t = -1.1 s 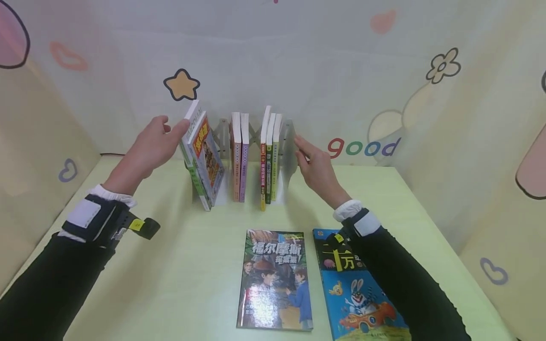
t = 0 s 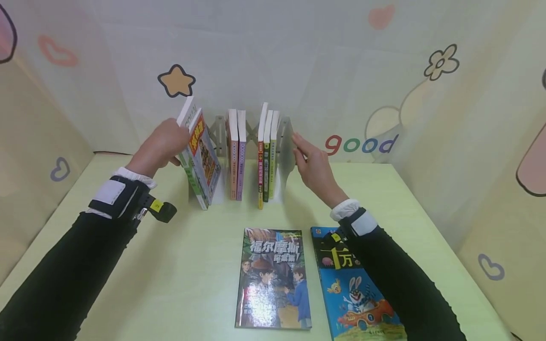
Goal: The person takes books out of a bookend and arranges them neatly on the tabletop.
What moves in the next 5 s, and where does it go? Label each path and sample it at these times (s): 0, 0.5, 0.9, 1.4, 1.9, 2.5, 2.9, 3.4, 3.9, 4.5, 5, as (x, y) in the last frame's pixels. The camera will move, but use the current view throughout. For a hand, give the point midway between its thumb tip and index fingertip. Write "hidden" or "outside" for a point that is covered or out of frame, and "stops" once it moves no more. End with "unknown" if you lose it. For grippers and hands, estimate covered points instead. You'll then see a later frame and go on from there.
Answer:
white and green book with a lion on the cover: (191, 154) (188, 154) (185, 154) (182, 159) (179, 170) (165, 196) (149, 205) (138, 206) (171, 216) (203, 226) (223, 231)
left hand: (199, 133) (193, 136) (190, 145) (187, 161) (183, 177) (156, 199) (131, 209) (113, 214) (138, 218) (176, 218) (194, 218)
right hand: (294, 145) (294, 145) (293, 145) (293, 145) (294, 145) (294, 145) (293, 145) (293, 145) (294, 146) (295, 147) (289, 169)

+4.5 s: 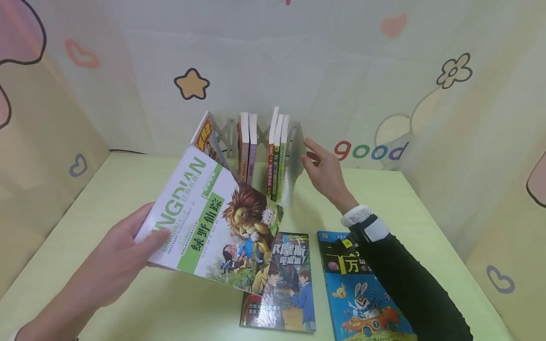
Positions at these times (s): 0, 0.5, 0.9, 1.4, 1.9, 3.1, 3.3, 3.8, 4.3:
white and green book with a lion on the cover: (213, 224) (232, 230) (243, 237) (253, 245) (257, 247) (288, 233) (301, 227) (334, 215) (361, 210)
left hand: (188, 215) (205, 216) (217, 218) (227, 222) (230, 221) (219, 208) (208, 197) (193, 163) (201, 144)
right hand: (304, 151) (298, 172) (280, 199) (276, 216) (276, 227) (309, 216) (322, 210) (353, 202) (379, 202)

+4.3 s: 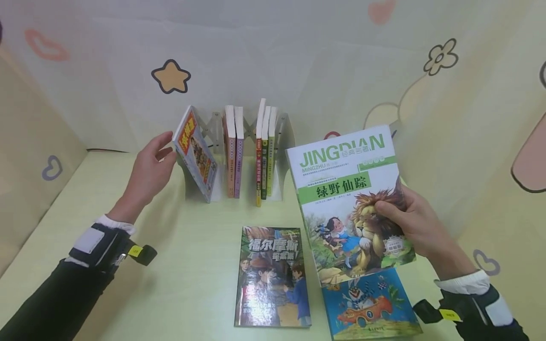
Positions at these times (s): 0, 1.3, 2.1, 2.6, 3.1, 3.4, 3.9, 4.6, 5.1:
white and green book with a lion on the cover: (352, 204) (409, 195) (381, 230) (367, 252) (366, 266) (364, 273) (363, 275) stops
right hand: (370, 195) (431, 185) (400, 211) (380, 226) (378, 239) (376, 246) (377, 259) stops

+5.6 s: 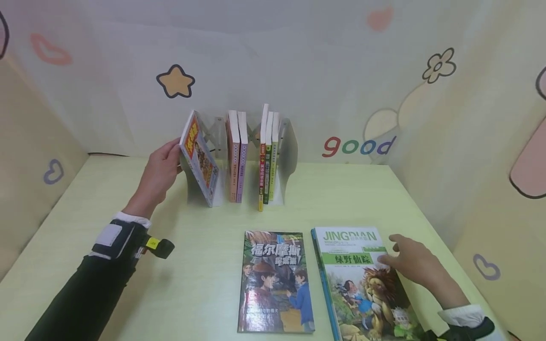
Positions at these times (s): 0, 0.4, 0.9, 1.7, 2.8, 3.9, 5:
yellow and white paperback book: (274, 156) (274, 156) (274, 156) (274, 156) (280, 159) (291, 172) (313, 189)
right hand: (380, 242) (372, 203) (334, 163) (279, 146) (279, 153) (308, 183) (352, 176)

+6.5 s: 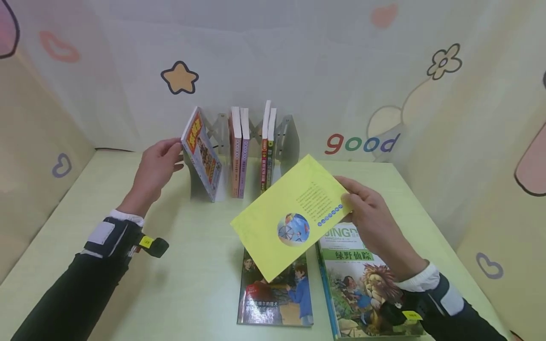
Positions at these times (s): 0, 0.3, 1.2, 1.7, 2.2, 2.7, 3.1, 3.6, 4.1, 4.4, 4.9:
yellow and white paperback book: (293, 217) (284, 220) (266, 223) (255, 217) (249, 214) (248, 209) (239, 208) (214, 222) (191, 226) (176, 232) (168, 238)
left hand: (192, 143) (187, 149) (261, 217) (269, 229) (257, 223) (246, 214) (236, 208) (208, 202) (183, 204) (171, 206) (166, 212)
right hand: (333, 184) (325, 186) (301, 193) (288, 193) (277, 192) (273, 188) (271, 189) (292, 164) (303, 141) (298, 137) (297, 138)

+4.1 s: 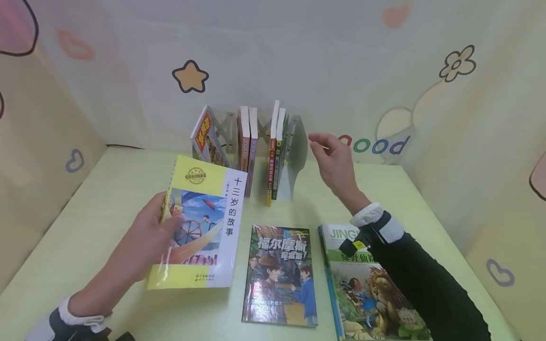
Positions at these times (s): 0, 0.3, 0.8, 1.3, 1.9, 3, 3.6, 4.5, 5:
yellow and white paperback book: (199, 224) (184, 229) (176, 235) (189, 237) (202, 252) (203, 264) stops
left hand: (192, 201) (180, 203) (175, 209) (195, 214) (207, 232) (200, 244) (197, 247) (193, 244) (197, 251)

